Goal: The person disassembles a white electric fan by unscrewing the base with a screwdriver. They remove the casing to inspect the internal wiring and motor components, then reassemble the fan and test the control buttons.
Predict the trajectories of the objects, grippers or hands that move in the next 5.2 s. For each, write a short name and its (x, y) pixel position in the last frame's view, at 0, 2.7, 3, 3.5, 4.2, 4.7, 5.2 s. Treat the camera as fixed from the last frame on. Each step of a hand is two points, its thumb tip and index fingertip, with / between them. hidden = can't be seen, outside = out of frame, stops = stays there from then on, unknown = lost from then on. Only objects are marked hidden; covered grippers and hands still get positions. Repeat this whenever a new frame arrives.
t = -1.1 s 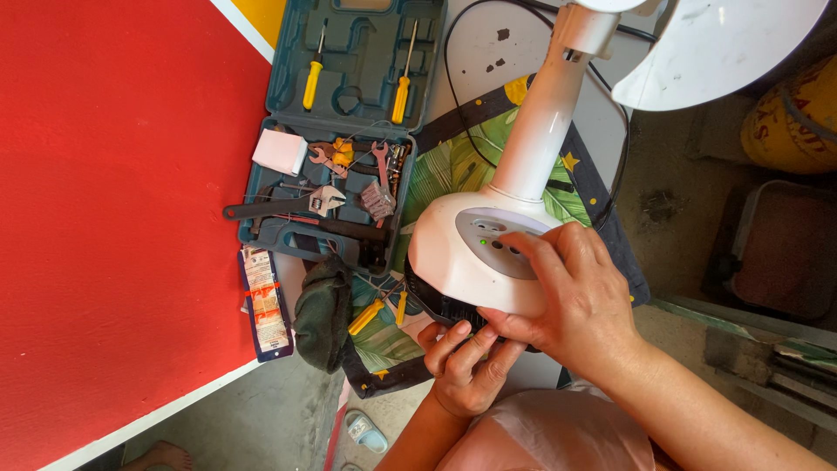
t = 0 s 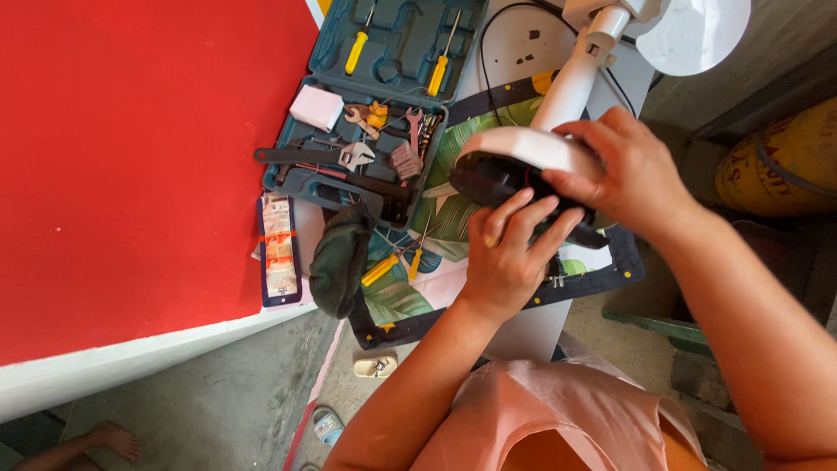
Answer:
white electric fan: (549, 124) (571, 90) (570, 85) (575, 86) (552, 77) (545, 79) (565, 87)
black fan base cover: (521, 194) (523, 215) (526, 209) (530, 207) (514, 165) (516, 165) (533, 172)
left hand: (549, 233)/(577, 213) (558, 228)/(580, 203) (562, 223)/(586, 199) (565, 221)/(592, 197) (572, 200)/(589, 172) (568, 199)/(582, 173) (564, 208)/(593, 181)
right hand: (549, 180)/(563, 132) (584, 106)/(591, 85) (584, 118)/(588, 79) (592, 125)/(597, 90) (585, 120)/(596, 91) (579, 113)/(576, 93) (573, 134)/(577, 100)

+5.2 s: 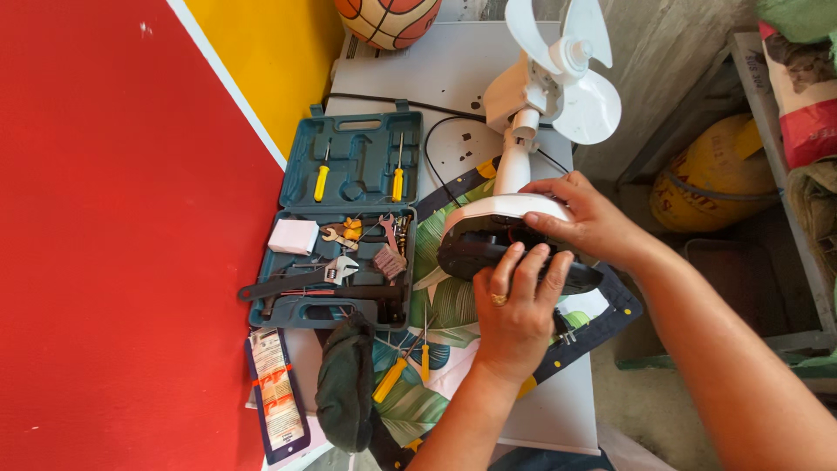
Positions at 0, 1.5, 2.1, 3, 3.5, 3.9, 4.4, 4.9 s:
white electric fan: (511, 188) (513, 189) (529, 219) (533, 242) (531, 239) (527, 241) (532, 240) (534, 240)
black fan base cover: (513, 260) (520, 316) (527, 305) (539, 358) (542, 350) (542, 360) (551, 360) (558, 360)
left hand: (550, 283)/(565, 255) (549, 301)/(570, 277) (544, 325)/(569, 305) (528, 351)/(509, 328) (525, 349)/(500, 299) (524, 360)/(500, 309) (539, 380)/(520, 289) (501, 346)/(524, 293)
right hand: (532, 221)/(524, 195) (536, 215)/(523, 200) (531, 264)/(533, 221) (548, 331)/(537, 286) (539, 358)/(534, 283) (554, 363)/(532, 294) (556, 359)/(547, 301) (559, 359)/(548, 305)

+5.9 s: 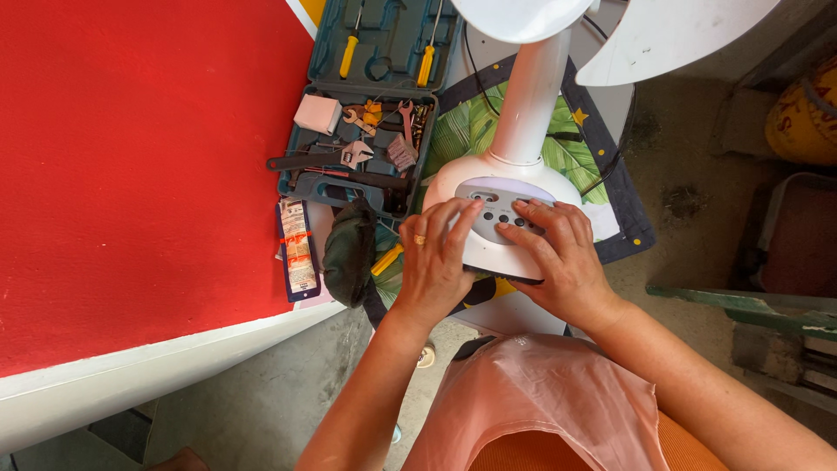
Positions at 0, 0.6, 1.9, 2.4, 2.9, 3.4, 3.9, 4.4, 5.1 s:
left hand: (463, 251)/(477, 203) (471, 260)/(475, 198) (474, 263)/(483, 200) (462, 255)/(477, 217) (459, 254)/(483, 216) (468, 248)/(502, 210) (467, 256)/(499, 216) (470, 255)/(501, 211) (466, 247)/(491, 211)

